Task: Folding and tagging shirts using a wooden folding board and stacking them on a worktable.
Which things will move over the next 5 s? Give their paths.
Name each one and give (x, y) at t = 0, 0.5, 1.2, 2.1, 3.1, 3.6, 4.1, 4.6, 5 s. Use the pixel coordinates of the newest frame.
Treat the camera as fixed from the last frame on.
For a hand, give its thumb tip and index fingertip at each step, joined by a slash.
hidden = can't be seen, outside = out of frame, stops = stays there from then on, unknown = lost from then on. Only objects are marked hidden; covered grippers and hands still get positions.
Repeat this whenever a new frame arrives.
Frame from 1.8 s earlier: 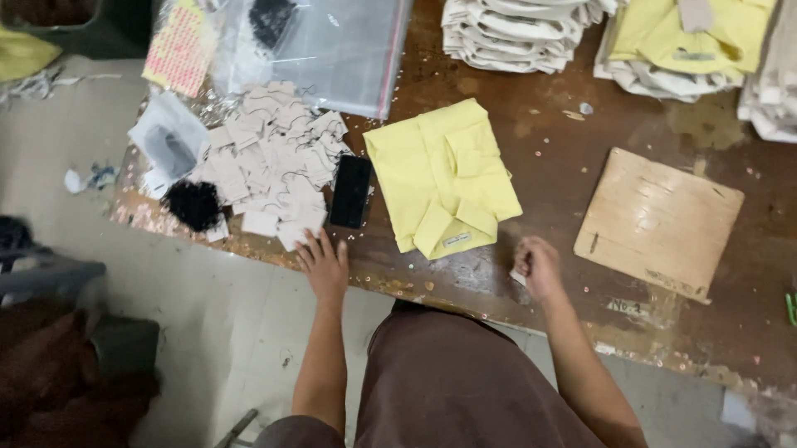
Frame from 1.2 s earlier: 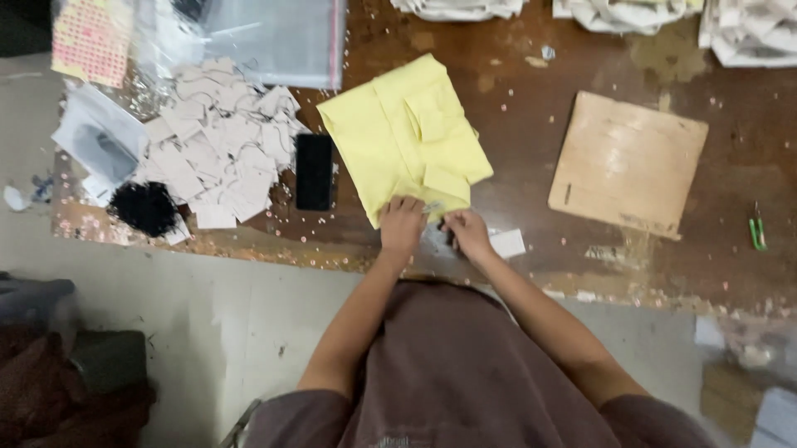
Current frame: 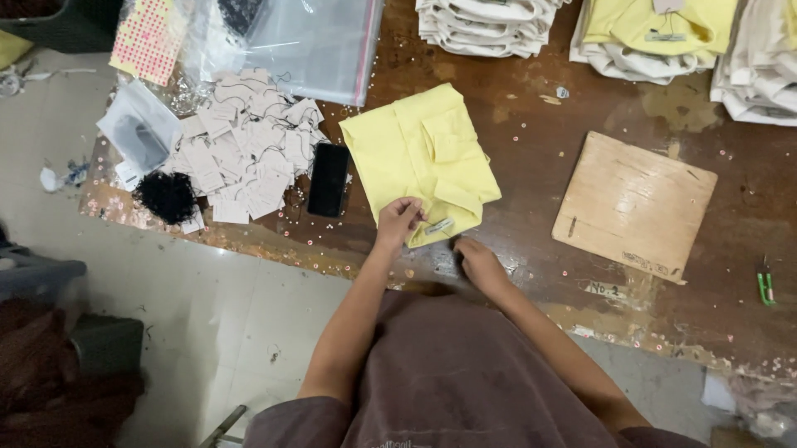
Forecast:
folded yellow shirt: (420, 162) (420, 158) (425, 158) (420, 161) (427, 154) (702, 56) outside outside outside
paper hang tag with black string: (456, 253) (456, 248) (460, 241) (449, 242) (440, 172) (734, 75) outside outside outside
left hand: (418, 204)/(420, 202) (438, 217)/(432, 194) (445, 219)/(444, 204) (452, 220)/(450, 211) (411, 193)/(384, 208) (652, 107)/(623, 86) outside (460, 262)/(441, 245) outside
right hand: (463, 257)/(454, 251) (461, 234)/(459, 232) (449, 220)/(448, 216) (452, 225)/(452, 221) (459, 158)/(464, 161) (715, 80)/(725, 80) outside (453, 265)/(435, 250) outside

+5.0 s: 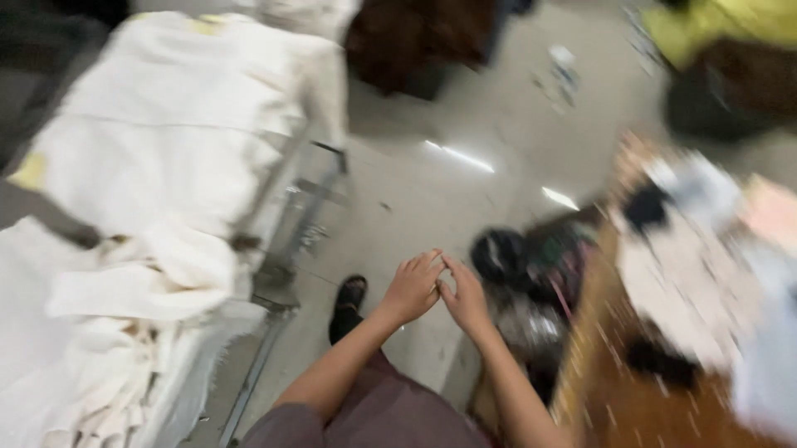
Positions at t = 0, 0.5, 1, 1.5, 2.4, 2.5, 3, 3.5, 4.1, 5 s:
white long-sleeved shirt: (168, 131) (113, 72) outside (457, 206) outside outside outside outside outside outside
left hand: (439, 286)/(446, 265) (208, 191)/(213, 175) (133, 71)/(130, 68) (520, 179)/(523, 178) outside (609, 430)/(592, 424) (681, 440)/(666, 419) outside outside outside
right hand: (439, 280)/(444, 256) (280, 82)/(274, 76) (393, 11)/outside (501, 392)/(511, 387) outside outside outside outside outside outside

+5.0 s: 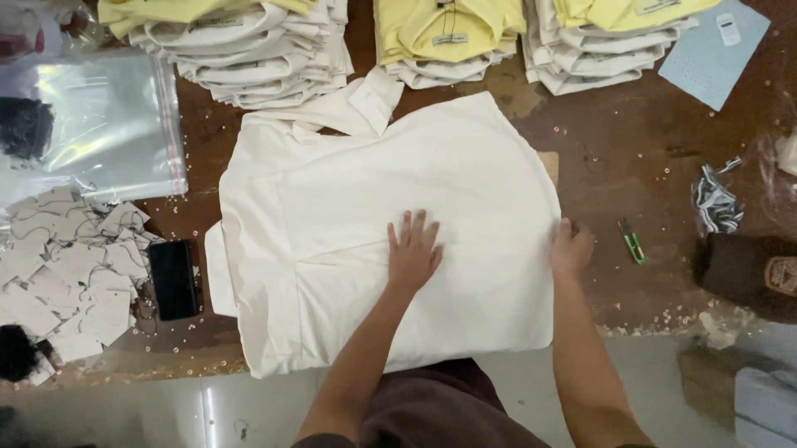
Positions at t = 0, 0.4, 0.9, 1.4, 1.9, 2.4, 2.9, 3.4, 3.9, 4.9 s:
white long-sleeved shirt: (392, 236) (399, 234) (399, 234) (399, 234) (399, 234) (407, 232) (398, 230) (405, 219) (387, 226) (404, 224)
wooden folding board: (549, 168) (566, 178) (585, 150) (256, 273) (230, 265) stops
left hand: (443, 247)/(437, 223) (442, 249)/(435, 221) (261, 319)/(247, 301) (193, 341)/(177, 323) (249, 386)/(242, 368) (293, 385)/(287, 372) (210, 340)/(196, 314) (280, 369)/(264, 363) (236, 325)/(252, 313) (296, 299)/(284, 283)
right hand: (567, 220)/(573, 224) (563, 210)/(589, 212) (590, 223)/(597, 224) (312, 284)/(329, 270) (460, 363)/(481, 351) (465, 366)/(448, 350) (512, 301)/(521, 294) (457, 318)/(477, 310) (340, 217)/(332, 203) (506, 274)/(517, 277)

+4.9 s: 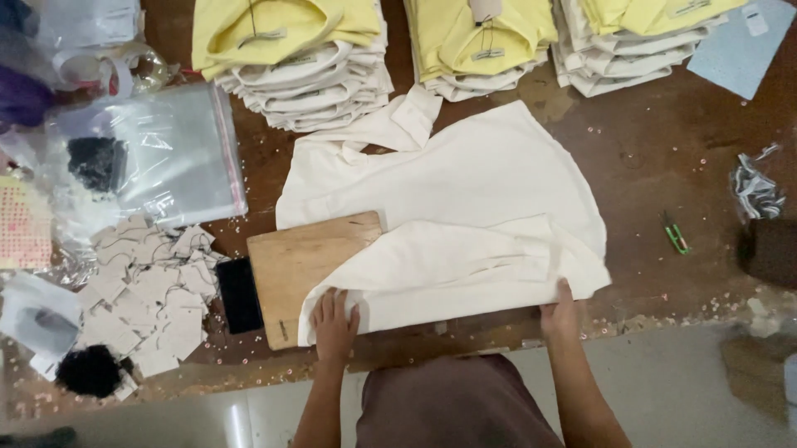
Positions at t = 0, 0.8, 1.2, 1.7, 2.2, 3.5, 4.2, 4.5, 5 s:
white long-sleeved shirt: (448, 230) (439, 217) (442, 258) (432, 261) (408, 284) (438, 261) (416, 271) (411, 276) (350, 294)
left hand: (356, 307)/(345, 291) (327, 152)/(295, 148) (326, 287)/(326, 278) (330, 289)/(328, 284) (346, 299)/(361, 303) (594, 318)/(579, 275) (511, 298)/(506, 293) (549, 325)/(489, 318) (300, 336)/(312, 336)
right hand: (559, 274)/(568, 276) (481, 128)/(484, 115) (528, 279)/(530, 268) (375, 169)/(373, 159) (447, 387)/(460, 297) (577, 225)/(574, 198) (542, 251)/(525, 251) (520, 264)/(506, 269) (288, 287)/(284, 285)

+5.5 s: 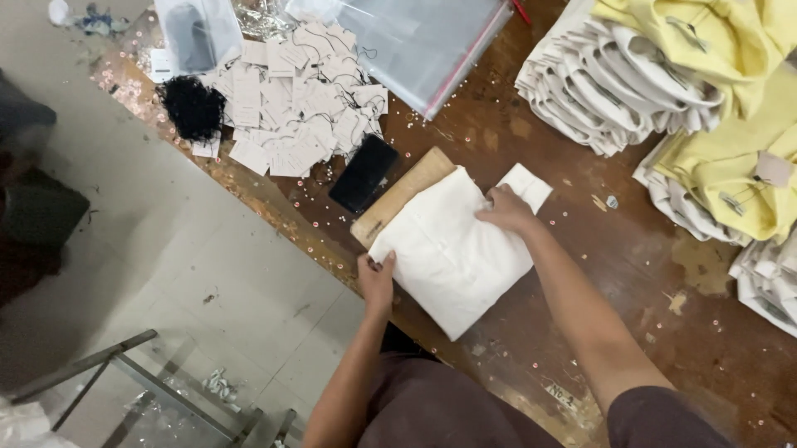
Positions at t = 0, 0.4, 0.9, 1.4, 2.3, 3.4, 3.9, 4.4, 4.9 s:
white long-sleeved shirt: (455, 249) (475, 265) (472, 263) (476, 271) (464, 189) (464, 189) (464, 189) (462, 206) (472, 221)
wooden folding board: (402, 195) (516, 342) (506, 319) (623, 347) (664, 313) stops
paper hang tag with black string: hidden hidden hidden hidden hidden (467, 251) (581, 316) (517, 319) (493, 318)
left hand: (390, 253)/(376, 258) (430, 346)/(437, 341) (453, 335)/(439, 331) (456, 332)/(437, 327) (354, 124)/(337, 113) (499, 250)/(482, 259) (456, 258)/(466, 240) (450, 275)/(456, 271) (466, 283)/(473, 280)
right hand: (474, 219)/(487, 201) (540, 253)/(534, 247) (523, 335)/(517, 340) (677, 391)/(677, 396) (423, 228)/(444, 205) (469, 262)/(470, 246) (553, 281)/(551, 288) (476, 293)/(471, 291) (463, 289)/(461, 281)

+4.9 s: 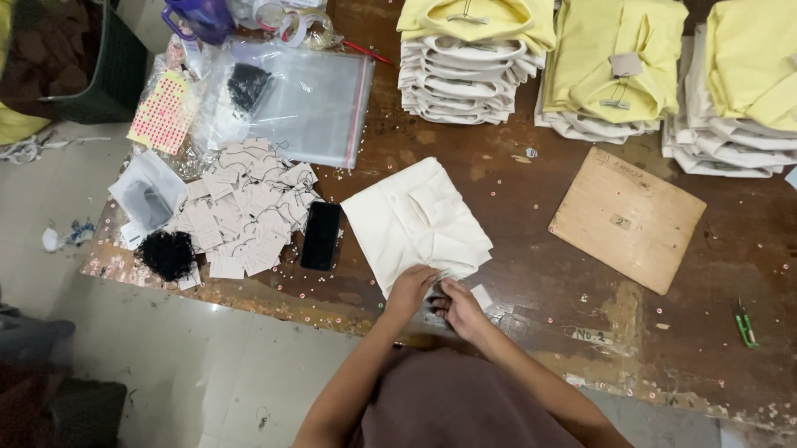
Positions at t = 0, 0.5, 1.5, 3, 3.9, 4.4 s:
white long-sleeved shirt: (416, 227) (417, 226) (418, 226) (420, 223) (431, 216) (624, 115)
paper hang tag with black string: (481, 297) (480, 296) (456, 293) hidden (444, 233) (622, 133)
left hand: (435, 278)/(439, 272) (409, 255)/(413, 256) (440, 280)/(445, 256) (411, 272)/(406, 253) (434, 229)/(397, 217) (639, 124)/(584, 95)
right hand: (441, 286)/(440, 280) (445, 313)/(442, 308) (451, 282)/(448, 279) (455, 291)/(453, 288) (459, 203)/(487, 197) (663, 109)/(682, 108)

